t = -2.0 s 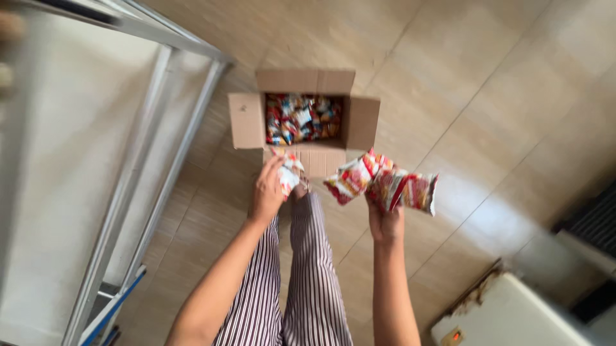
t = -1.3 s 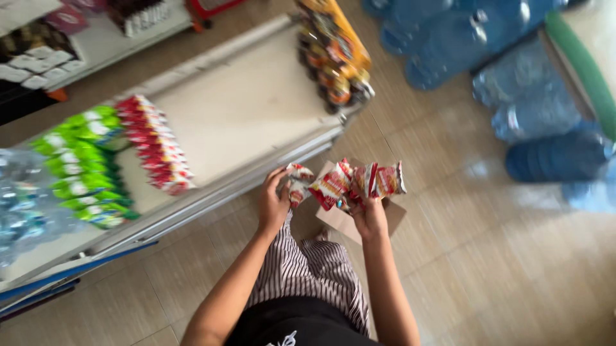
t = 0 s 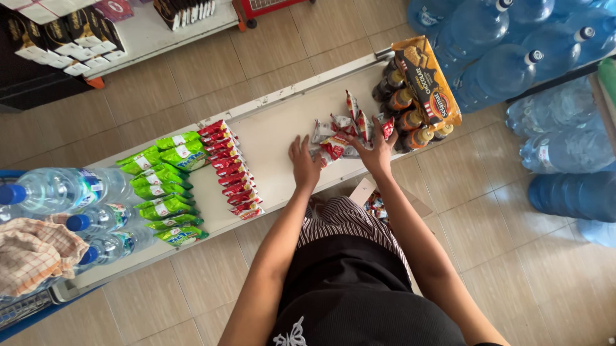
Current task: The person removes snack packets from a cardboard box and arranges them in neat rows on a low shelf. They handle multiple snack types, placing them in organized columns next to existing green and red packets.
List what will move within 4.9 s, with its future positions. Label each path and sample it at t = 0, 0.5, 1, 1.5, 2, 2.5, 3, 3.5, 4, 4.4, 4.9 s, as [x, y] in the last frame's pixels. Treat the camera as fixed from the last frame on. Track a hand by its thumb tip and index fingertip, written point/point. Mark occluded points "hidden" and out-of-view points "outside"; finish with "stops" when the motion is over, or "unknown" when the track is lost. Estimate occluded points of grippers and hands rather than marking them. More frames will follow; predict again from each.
bunch of red and white snack packets: [356, 128] [349, 143] stops
small handful of red and white snack packets: [325, 146] [325, 162] hidden hidden hidden hidden hidden hidden hidden hidden hidden
red and white snack packet: hidden hidden [279, 200] [265, 194] [250, 201] [269, 195] [266, 192] [262, 197] [243, 150] [233, 147] [232, 149]
left hand: [319, 154]/[307, 137] [317, 165]/[308, 147] [278, 187]/[272, 177] [247, 192]/[234, 178] [239, 187]/[240, 177] [254, 186]/[256, 177] [246, 183]/[250, 176] [261, 183]/[258, 175] [217, 186]/[213, 175] [204, 197]/[202, 185] [207, 198]/[209, 187]
right hand: [349, 140]/[376, 118] [357, 156]/[358, 138] [291, 208]/[294, 147] [289, 186]/[289, 177] [279, 218]/[278, 200] [286, 200]/[285, 195] [292, 191]/[292, 195] [282, 188]/[281, 175] [258, 148]/[259, 138] [248, 145]/[250, 141] [246, 145]/[249, 140]

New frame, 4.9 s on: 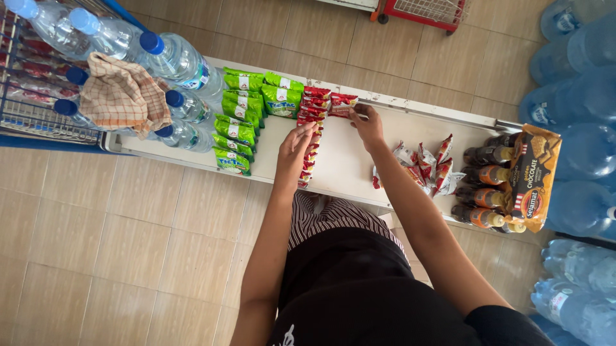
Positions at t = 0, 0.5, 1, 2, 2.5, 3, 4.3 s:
red and white snack packet: hidden hidden hidden [477, 173] [467, 191] [455, 175] [367, 132]
left hand: [309, 132]/[313, 124] [308, 136]/[313, 127] [309, 140]/[313, 131] [412, 158]/[414, 152] [453, 179]/[449, 175] [436, 161]/[436, 164] [317, 137]/[322, 126]
right hand: [350, 109]/[352, 107] [344, 113]/[352, 110] [347, 110]/[358, 103] [466, 180]/[484, 176] [478, 195]/[491, 181] [479, 193]/[472, 194] [366, 141]/[375, 131]

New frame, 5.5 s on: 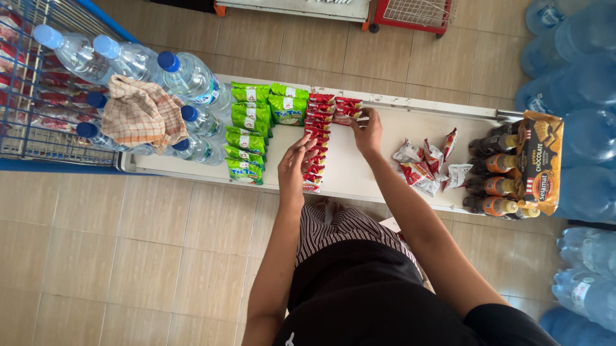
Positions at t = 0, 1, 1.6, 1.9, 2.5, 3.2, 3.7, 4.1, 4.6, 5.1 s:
red and white snack packet: hidden hidden [444, 171] [450, 165] [411, 168] [404, 171] [392, 174] [362, 136] [354, 124] [353, 123]
left hand: [301, 148]/[307, 137] [336, 144]/[341, 134] [403, 173]/[407, 171] [422, 169]/[418, 164] [383, 154]/[392, 157] [391, 158]/[392, 154] [388, 171]/[387, 157] [345, 154]/[341, 142] [332, 149]/[331, 139] [332, 152]/[331, 143]
right hand: [349, 120]/[361, 111] [393, 149]/[394, 143] [435, 179]/[444, 163] [433, 182]/[443, 165] [418, 176]/[414, 180] [414, 177]/[421, 167] [386, 182]/[395, 169] [358, 145]/[367, 134] [353, 133]/[366, 125] [352, 132]/[368, 122]

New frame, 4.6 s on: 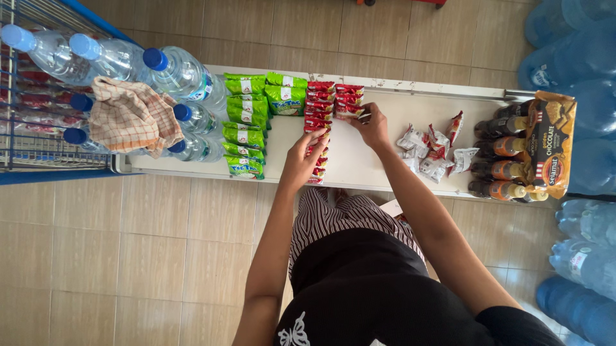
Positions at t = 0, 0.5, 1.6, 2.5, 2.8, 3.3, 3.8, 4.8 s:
red and white snack packet: hidden hidden [456, 135] [468, 163] [482, 171] [522, 185] [516, 190] [542, 200]
left hand: [326, 141]/[325, 130] [327, 144]/[325, 134] [398, 153]/[397, 146] [432, 138]/[440, 144] [444, 140]/[447, 153] [483, 148]/[491, 164] [477, 156]/[483, 167] [480, 171]/[473, 172]
right hand: [348, 120]/[361, 110] [347, 119]/[363, 108] [436, 147]/[444, 137] [456, 170]/[451, 171] [476, 178]/[470, 180] [504, 196]/[496, 194] [502, 200]/[491, 199] [521, 215]/[522, 211]

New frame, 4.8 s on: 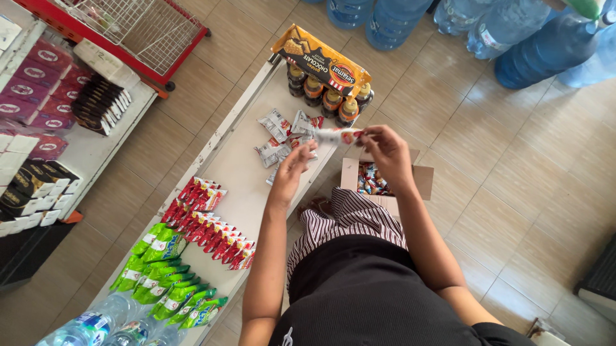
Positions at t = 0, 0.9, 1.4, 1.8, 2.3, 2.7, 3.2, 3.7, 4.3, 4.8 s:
red and white snack packet: [338, 137] [334, 145] [333, 131] [309, 142] [233, 198] [219, 200] [220, 198] stops
red and white snack packet: hidden hidden hidden hidden hidden [288, 164] [288, 164] [288, 164] [285, 165] [259, 183]
left hand: [303, 151]/[313, 144] [309, 139]/[322, 141] [308, 143]/[318, 134] [274, 166]/[291, 155] [214, 236]/[208, 222] [200, 262]/[195, 248] [204, 256]/[203, 240] [230, 223]/[234, 210] [261, 200]/[266, 190] [261, 206]/[257, 192]
right hand: [363, 138]/[361, 133] [358, 162]/[355, 156] [356, 144]/[355, 134] [324, 142]/[318, 134] [232, 193]/[229, 190] [217, 196]/[216, 192] [218, 197]/[217, 186] [276, 191]/[271, 183] [289, 173]/[278, 162] [268, 190]/[259, 181]

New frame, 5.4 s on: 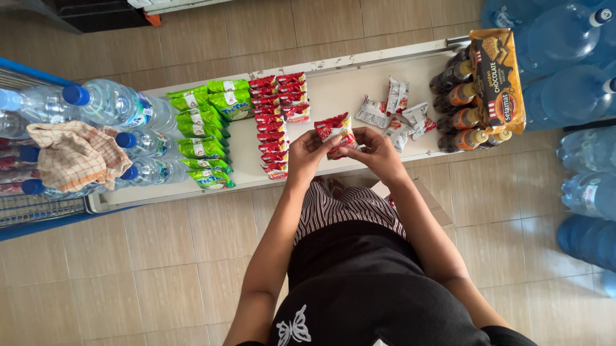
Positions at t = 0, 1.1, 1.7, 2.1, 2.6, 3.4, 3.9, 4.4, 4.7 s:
red and white snack packet: [336, 134] [308, 126] [301, 120] stops
red and white snack packet: [398, 134] [398, 134] [398, 134] [398, 134] [398, 134] [382, 149] [351, 149] [340, 158] [312, 156]
left hand: [335, 140]/[332, 131] [255, 136]/[261, 126] [254, 139]/[261, 130] [258, 139]/[265, 129] [269, 125]/[274, 115] [370, 169]/[363, 130] [358, 154]/[348, 143] [314, 160]/[318, 157] [287, 156]/[293, 158]
right hand: [344, 148]/[345, 136] [315, 135]/[319, 124] [308, 126]/[311, 118] [306, 127]/[313, 117] [342, 144]/[349, 124] [390, 146]/[394, 139] [376, 150]/[370, 145] [360, 154]/[357, 158] [338, 162]/[336, 158]

